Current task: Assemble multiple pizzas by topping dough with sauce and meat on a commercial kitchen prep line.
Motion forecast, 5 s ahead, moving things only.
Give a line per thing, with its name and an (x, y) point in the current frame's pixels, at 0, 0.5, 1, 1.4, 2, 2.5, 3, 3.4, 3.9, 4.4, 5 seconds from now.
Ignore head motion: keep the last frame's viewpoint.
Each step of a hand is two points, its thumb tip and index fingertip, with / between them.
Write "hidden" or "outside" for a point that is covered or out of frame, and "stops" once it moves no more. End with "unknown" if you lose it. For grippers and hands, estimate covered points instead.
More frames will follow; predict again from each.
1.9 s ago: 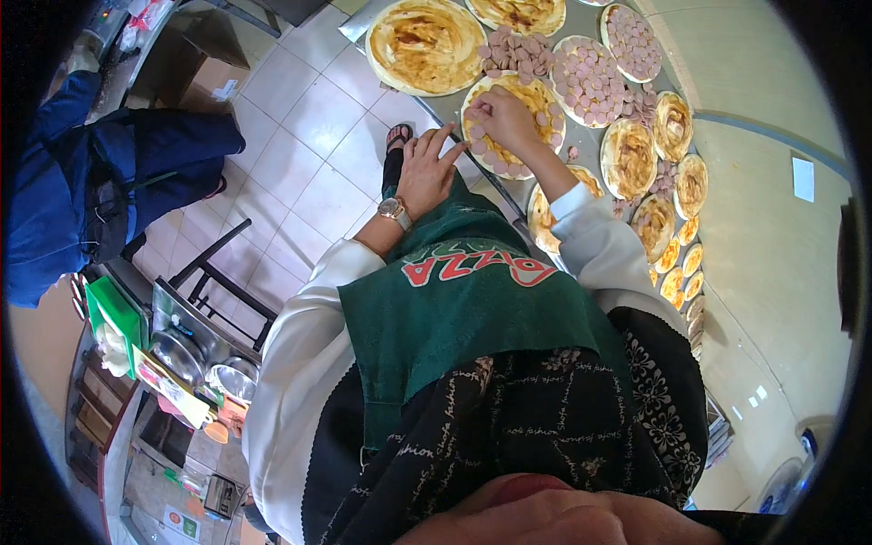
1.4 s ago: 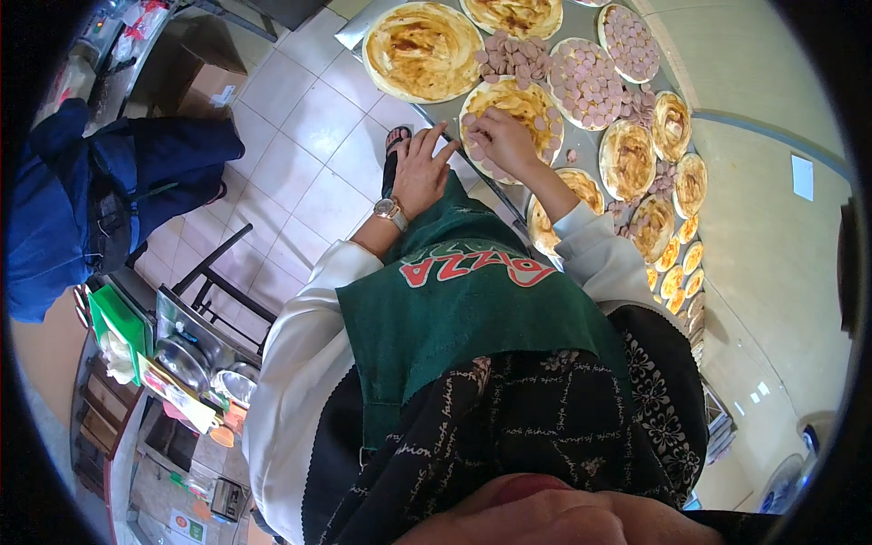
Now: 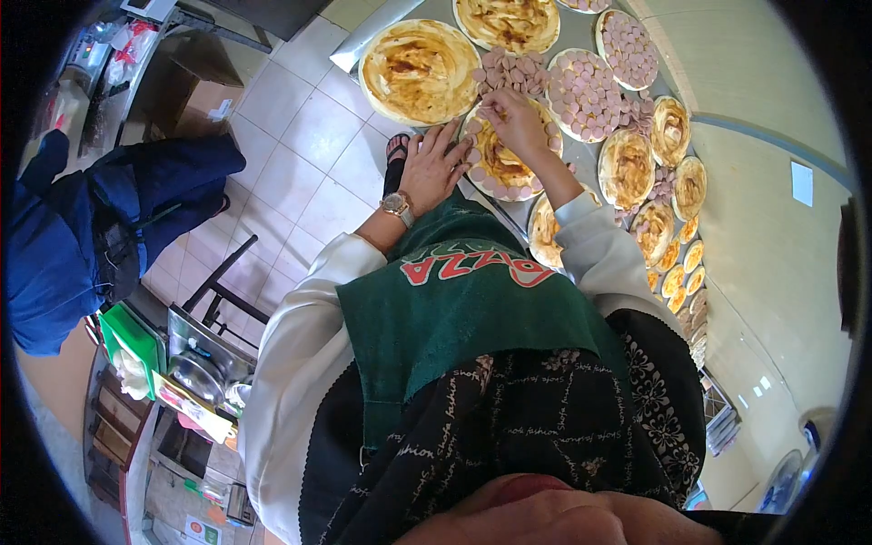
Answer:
handful of pink sausage slices: (492, 109) (501, 110) (492, 121) (484, 131) (481, 128) (483, 128) (504, 117) (495, 123) (508, 122) (502, 120) hidden
right hand: (484, 110)/(487, 102) (495, 108)/(493, 101) (485, 119)/(483, 112) (480, 129)/(482, 125) (479, 134)/(473, 125) (487, 132)/(474, 126) (514, 129)/(498, 114) (500, 133)/(483, 119) (499, 123)/(500, 119) (510, 123)/(495, 109) (520, 75)/(522, 67)

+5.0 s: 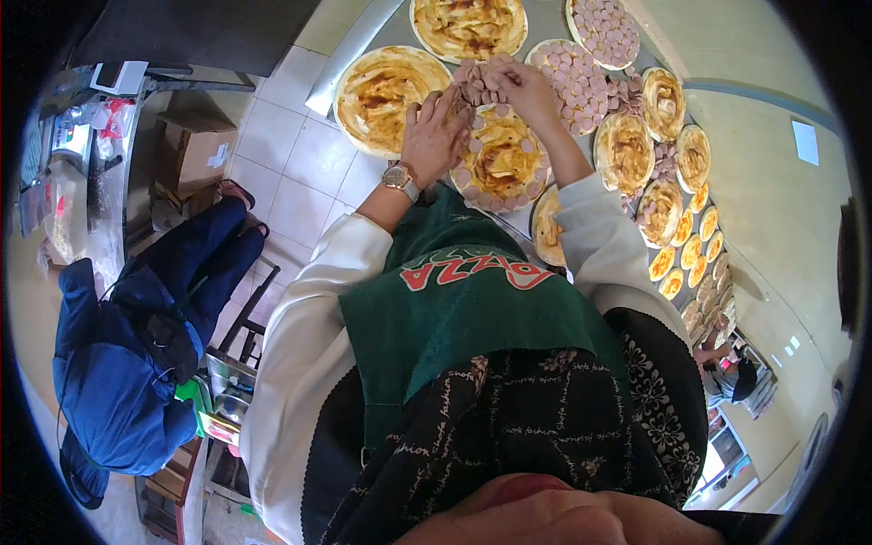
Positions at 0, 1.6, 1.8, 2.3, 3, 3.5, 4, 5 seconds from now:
handful of pink sausage slices: (499, 78) (511, 118) (504, 122) (497, 110) (494, 95) (536, 114) (536, 120) (500, 128)
left hand: (466, 133)/(471, 110) (458, 127)/(473, 105) (455, 125)/(470, 103) (461, 140)/(475, 120) (469, 111)/(474, 103) (467, 104)/(468, 93) (465, 113)/(468, 102) (480, 130)/(486, 118)
right hand: (494, 78)/(495, 69) (513, 122)/(508, 115) (504, 126)/(496, 117) (494, 112)/(490, 101) (490, 103)/(490, 91) (522, 113)/(526, 107) (524, 116)/(524, 108) (499, 127)/(499, 125)

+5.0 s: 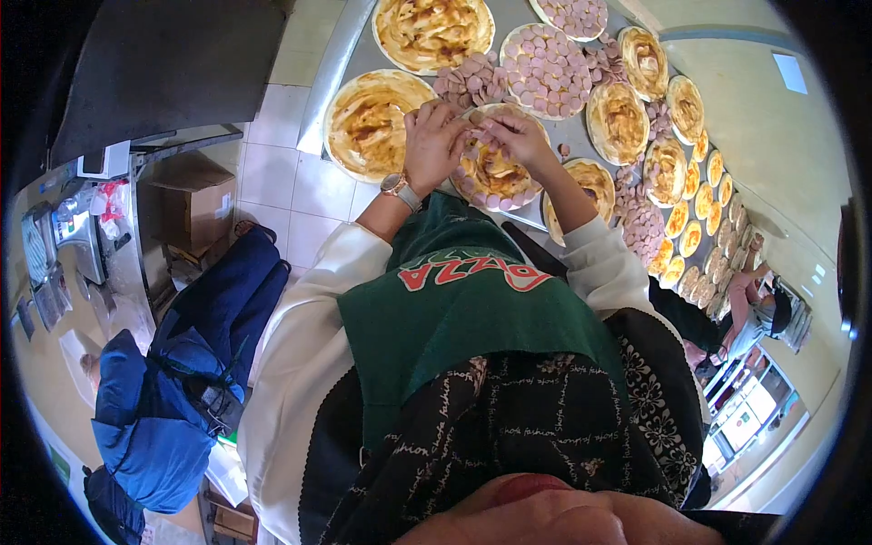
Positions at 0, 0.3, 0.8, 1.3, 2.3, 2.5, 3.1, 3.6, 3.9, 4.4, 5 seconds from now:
handful of pink sausage slices: (486, 129) (506, 133) hidden hidden hidden hidden hidden hidden hidden hidden hidden
handful of pink sausage slices: hidden hidden (507, 91) (534, 107) (531, 135) (534, 136) (534, 143) (539, 149) hidden hidden hidden
handful of pink sausage slices: hidden hidden (448, 88) (459, 82) (456, 89) (455, 88) (446, 89) (473, 143) (503, 182) stops
left hand: (466, 139)/(470, 125) (473, 140)/(480, 125) (450, 107)/(451, 91) (457, 87)/(457, 78) (452, 88)/(456, 76) (450, 87)/(453, 74) (445, 87)/(449, 68) (483, 141)/(484, 134) (513, 179)/(512, 174) stops
right hand: (486, 129)/(485, 126) (496, 130)/(495, 127) (506, 94)/(509, 86) (526, 109)/(521, 98) (538, 141)/(524, 128) (538, 140)/(529, 128) (535, 150)/(528, 136) (527, 151)/(527, 142) (520, 173)/(518, 166) stops

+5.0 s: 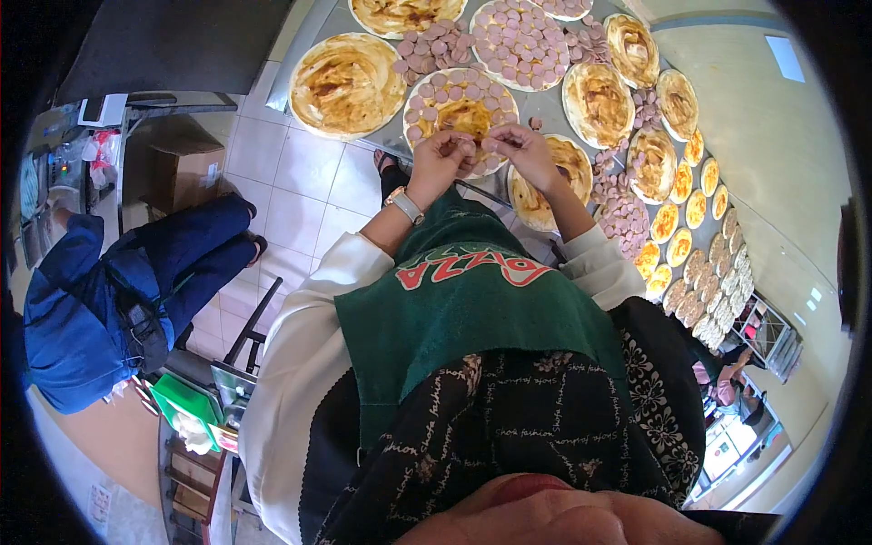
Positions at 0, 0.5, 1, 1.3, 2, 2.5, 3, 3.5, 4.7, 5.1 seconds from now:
handful of pink sausage slices: (461, 151) (443, 153) (445, 155) (444, 149) (407, 145) hidden hidden hidden hidden hidden
handful of pink sausage slices: hidden hidden hidden hidden (443, 60) (460, 134) (447, 124) hidden hidden hidden
handful of pink sausage slices: hidden hidden hidden hidden hidden hidden hidden (432, 62) (442, 118) (462, 111)
left hand: (470, 148)/(472, 141) (448, 153)/(451, 142) (454, 157)/(454, 147) (448, 158)/(446, 141) (411, 152)/(405, 135) (398, 160)/(394, 145) (405, 162)/(400, 149) (398, 164)/(395, 151) (417, 129)/(421, 103) (394, 149)/(392, 125)
right hand: (489, 146)/(487, 140) (488, 151)/(489, 147) (466, 156)/(468, 148) (457, 156)/(459, 146) (437, 64)/(442, 57) (451, 135)/(448, 127) (440, 133)/(439, 126) (429, 64)/(435, 59) (436, 124)/(435, 114) (456, 110)/(455, 100)

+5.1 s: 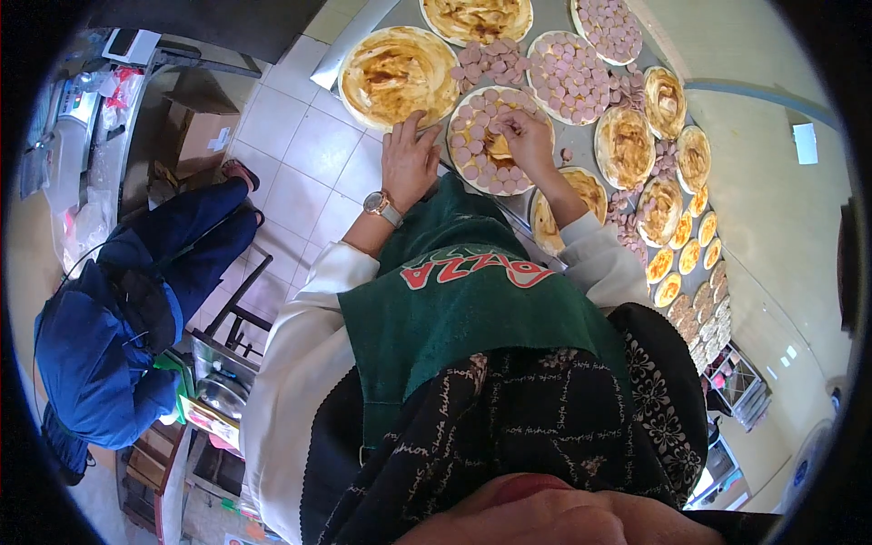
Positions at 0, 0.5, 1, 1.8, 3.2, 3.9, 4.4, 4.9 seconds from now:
handful of pink sausage slices: hidden hidden (465, 67) (470, 88) (475, 64) (487, 103) (453, 86) (475, 63)
left hand: (435, 150)/(439, 127) (438, 154)/(442, 132) (467, 81)/(467, 72) (476, 92)/(474, 78) (470, 76)/(477, 64) (486, 111)/(490, 97) (457, 90)/(458, 75) (471, 76)/(476, 68)
right hand: (499, 126)/(500, 116) (510, 125)/(512, 117) (502, 72)/(494, 59) (528, 132)/(528, 126) (532, 78)/(530, 66) (500, 128)/(506, 122) (499, 121)/(497, 111) (518, 97)/(519, 88)

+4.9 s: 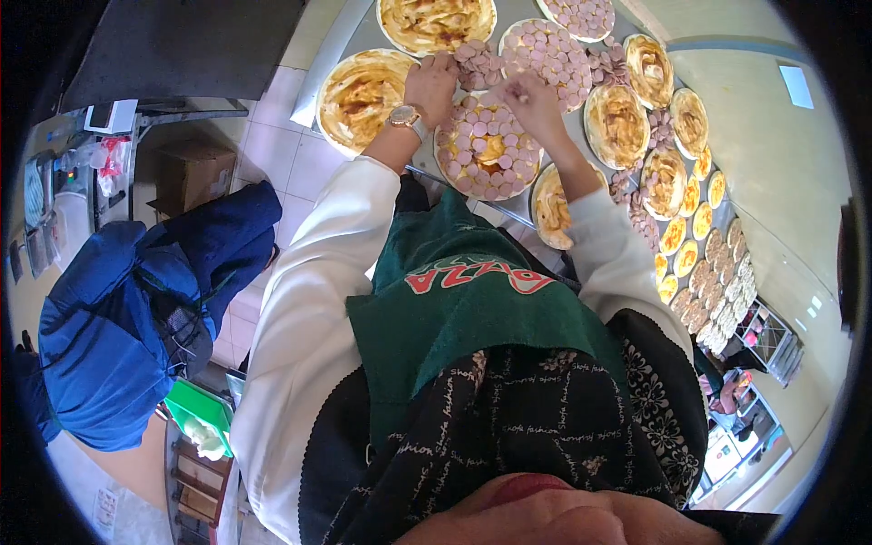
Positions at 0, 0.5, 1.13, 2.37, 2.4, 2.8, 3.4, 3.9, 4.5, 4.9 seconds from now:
handful of pink sausage slices: (451, 71) (453, 81) (453, 133) (474, 141) (470, 135) hidden hidden hidden hidden hidden
handful of pink sausage slices: hidden hidden hidden hidden hidden (443, 70) (456, 104) (451, 140) (455, 152) (454, 152)
left hand: (450, 85)/(453, 75) (454, 88)/(454, 79) (460, 139)/(450, 130) (479, 166)/(481, 149) (471, 156)/(474, 140) (442, 72)/(443, 61) (462, 108)/(458, 95) (455, 150)/(449, 133) (455, 159)/(454, 144) (454, 160)/(454, 144)
right hand: (500, 97)/(500, 88) (485, 152)/(481, 145) (491, 159)/(491, 153) (494, 132)/(499, 128) (495, 128)/(498, 124) (481, 85)/(483, 76) (492, 101)/(496, 94) (504, 149)/(501, 143) (501, 154)/(498, 146) (508, 160)/(496, 144)

